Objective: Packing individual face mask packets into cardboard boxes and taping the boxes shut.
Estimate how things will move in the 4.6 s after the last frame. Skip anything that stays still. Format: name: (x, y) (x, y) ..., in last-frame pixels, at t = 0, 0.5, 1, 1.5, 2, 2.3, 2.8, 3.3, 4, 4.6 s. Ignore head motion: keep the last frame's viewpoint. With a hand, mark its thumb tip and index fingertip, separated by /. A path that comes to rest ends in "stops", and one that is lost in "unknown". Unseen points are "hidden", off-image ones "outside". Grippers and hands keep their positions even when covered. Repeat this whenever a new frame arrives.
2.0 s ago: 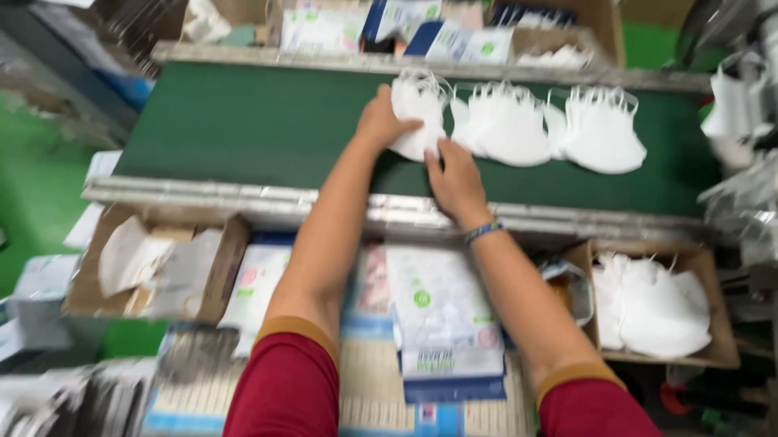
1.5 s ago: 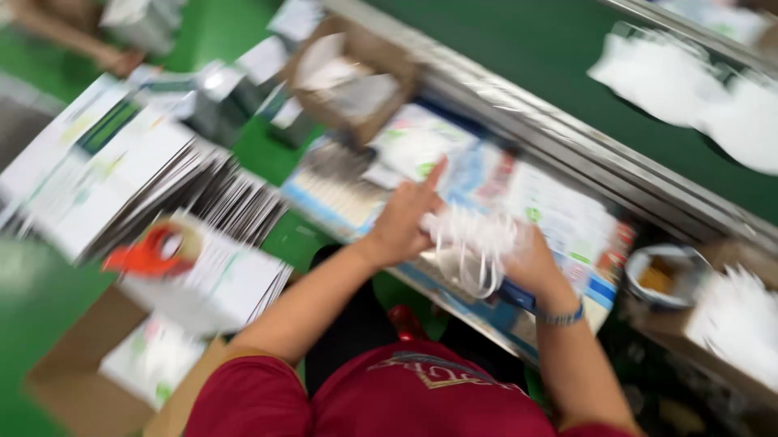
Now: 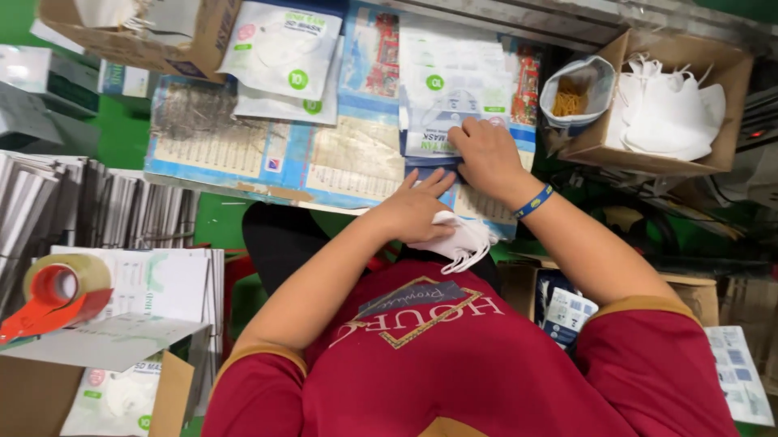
stack of white masks: (456, 239) (413, 198) (383, 188) hidden hidden hidden hidden hidden hidden hidden
white and navy mask packet: (452, 115) (467, 175) (424, 162) (418, 235) (433, 249) (442, 236) (435, 237) (445, 244) (423, 221) (270, 19)
left hand: (451, 236)/(456, 220) (400, 191)/(409, 178) (398, 182)/(403, 174) (430, 264)/(430, 246) (408, 275)/(407, 264) (407, 258)/(409, 242) (398, 248)/(393, 238) (397, 250)/(390, 238) (367, 227)/(355, 227) (313, 31)/outside
right hand: (463, 163)/(454, 142) (458, 166)/(442, 158) (401, 215)/(394, 171) (403, 263)/(390, 204) (415, 263)/(407, 246) (434, 233)/(426, 220) (424, 229)/(421, 220) (456, 216)/(454, 209) (459, 199)/(456, 184) outside

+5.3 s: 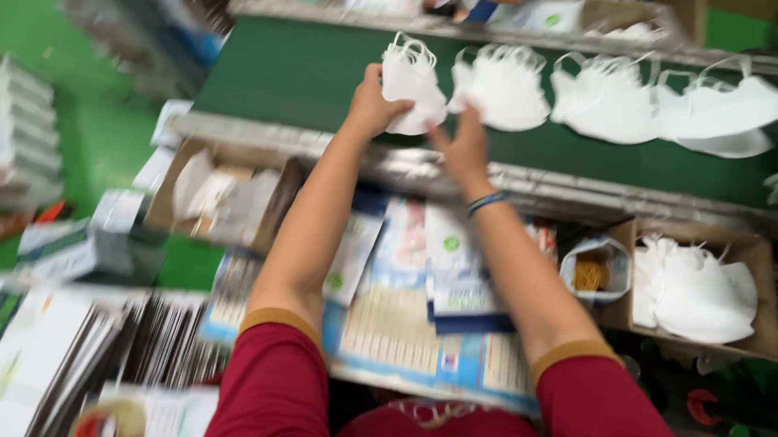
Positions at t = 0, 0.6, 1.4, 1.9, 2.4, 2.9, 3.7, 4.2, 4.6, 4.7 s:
stack of white masks: (411, 87) (358, 392) (361, 417) (473, 427) (421, 400) (387, 377) hidden hidden hidden hidden
white and navy mask packet: (464, 273) (464, 273) (464, 273) (473, 276) (479, 338) (429, 310) (453, 330) (446, 362) (439, 414) (441, 416)
left hand: (414, 106)/(388, 77) (362, 380)/(348, 345) (365, 407)/(355, 397) (472, 413)/(474, 382) (414, 379)/(426, 361) (403, 349)/(404, 332) (449, 367)/(459, 372) (441, 413)/(441, 395) (418, 418)/(415, 394) (408, 423)/(407, 399)
right hand: (427, 123)/(457, 96) (371, 383)/(364, 352) (486, 353)/(478, 340) (480, 328)/(478, 322) (462, 351)/(448, 338) (399, 389)/(389, 356) (450, 357)/(441, 334) unknown

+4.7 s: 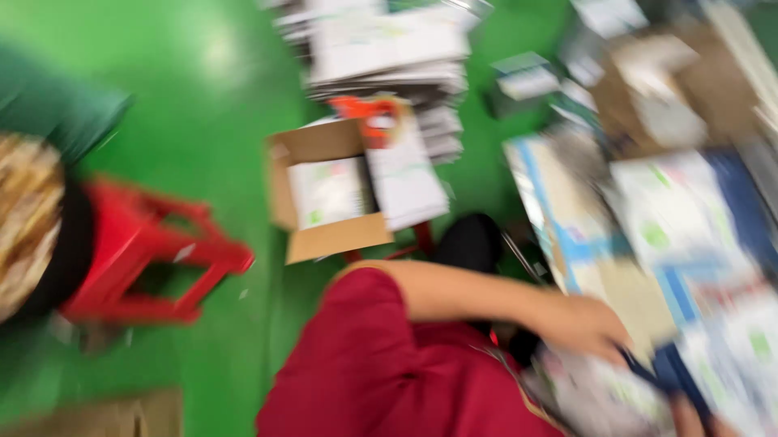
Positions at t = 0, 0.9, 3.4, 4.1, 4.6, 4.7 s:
white and navy mask packet: (608, 391) (764, 253) stops
stack of white masks: hidden outside (671, 375) (623, 393) outside (608, 436)
white and navy mask packet: (732, 370) (732, 370) (732, 370) (732, 370) outside (773, 411)
left hand: (616, 364)/(619, 353) outside (670, 371)/(685, 371) (660, 421)/(687, 409) outside/(655, 433) (602, 422)/(627, 419)
right hand: (664, 406)/(666, 418) outside unknown

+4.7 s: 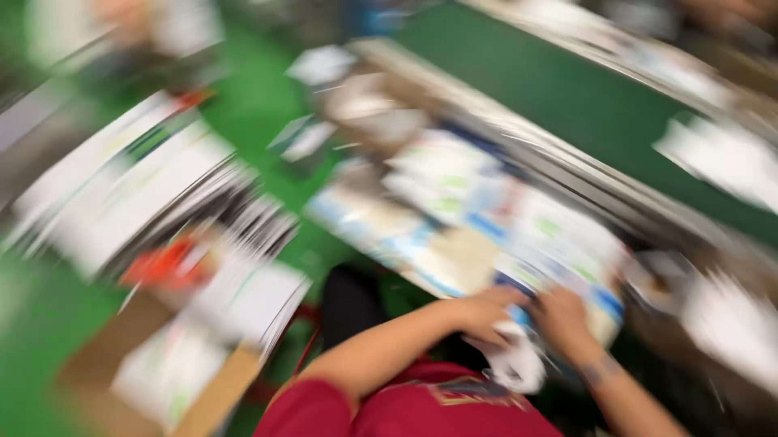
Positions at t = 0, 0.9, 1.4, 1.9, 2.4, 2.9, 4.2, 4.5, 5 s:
white and navy mask packet: (434, 200) (434, 200) (434, 200) (434, 200) (434, 200) hidden (464, 217) (432, 180) hidden
white and navy mask packet: (447, 170) (447, 170) (447, 170) (447, 170) (447, 170) hidden (463, 227) (432, 192) hidden
stack of white masks: (513, 361) (500, 294) hidden hidden hidden hidden hidden hidden hidden
white and navy mask packet: (547, 261) (618, 285) (532, 318) (571, 385) (531, 332) (487, 212) (461, 238) (431, 227) (231, 380)
left hand: (507, 353)/(520, 334) (492, 288)/(494, 279) (470, 313)/(485, 311) (498, 362)/(499, 355) (483, 313)/(471, 308) (469, 170)/(455, 162) (434, 239)/(420, 172) (414, 245)/(405, 219) (198, 390)/(206, 333)
right hand: (530, 310)/(541, 311) (518, 292)/(522, 273) (478, 343)/(474, 317) (515, 359)/(514, 352) (525, 315)/(531, 326) (536, 186)/(533, 206) (464, 261)/(467, 222) (443, 264)/(448, 227) (382, 376)/(351, 325)

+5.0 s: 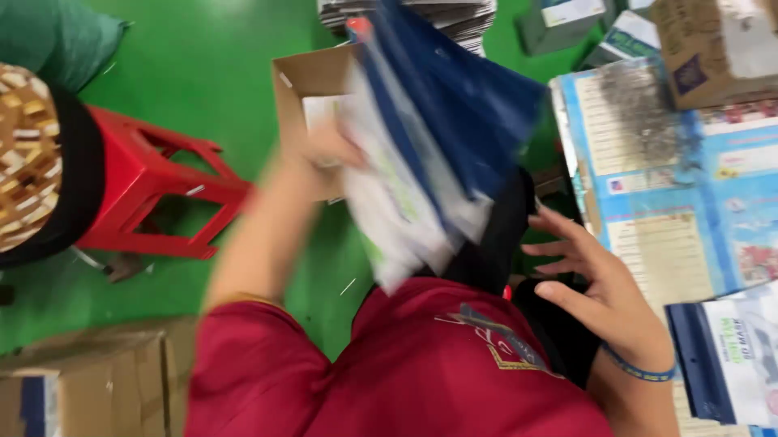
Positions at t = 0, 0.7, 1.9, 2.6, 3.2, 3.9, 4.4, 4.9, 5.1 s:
white and navy mask packet: (407, 182) (331, 113) (311, 127) (342, 144) stops
stack of white masks: hidden hidden hidden hidden outside outside (666, 272) (669, 309) (672, 290)
left hand: (365, 165)/(394, 118) (335, 124)/(321, 69) (315, 135)/(280, 96) (608, 234)/(632, 221) (728, 264)/(751, 253) outside (639, 284)/(702, 207) (639, 290)/(670, 266) (648, 263)/(676, 254)
right hand: (543, 289)/(541, 216) (544, 283)/(541, 236) (545, 275)/(547, 232) (708, 345)/(732, 304) outside outside (655, 292)/(678, 273) (647, 280)/(670, 267) (663, 288)/(692, 273)

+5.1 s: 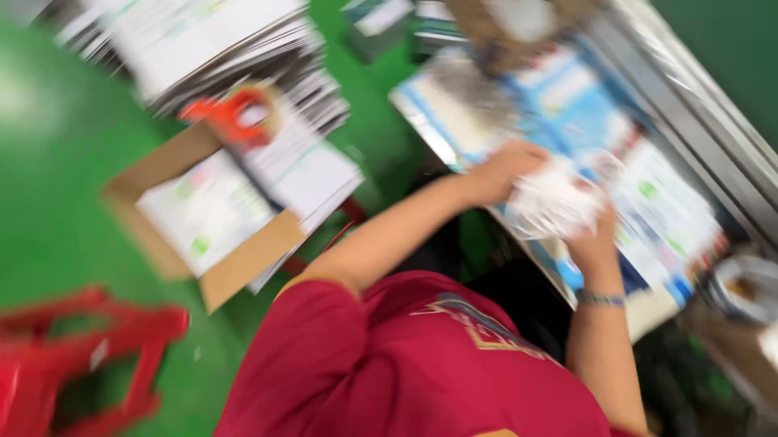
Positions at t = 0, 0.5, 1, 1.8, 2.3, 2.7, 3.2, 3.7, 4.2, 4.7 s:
stack of white masks: (553, 203) (582, 205) (586, 282) (583, 295) (603, 231) (578, 228) hidden hidden hidden hidden
white and navy mask packet: (650, 225) (650, 225) (667, 224) (696, 244) (695, 268) (665, 237) (559, 280) (607, 303) (583, 222) (542, 173)
left hand: (535, 193)/(549, 176) (564, 214)/(582, 180) (583, 269)/(615, 235) (586, 288)/(594, 271) (610, 228)/(621, 214) (591, 234)/(597, 226) (565, 298)/(575, 298) (594, 277)/(599, 255) (569, 202)/(570, 165) (202, 229)/(162, 202)
right hand: (554, 208)/(568, 187) (546, 226)/(561, 199) (632, 265)/(641, 263) (669, 244)/(669, 226) (648, 241)/(667, 221) (609, 250)/(646, 221) (580, 298)/(598, 256) (603, 286)/(601, 281) (635, 203)/(643, 206) (350, 159)/(342, 146)

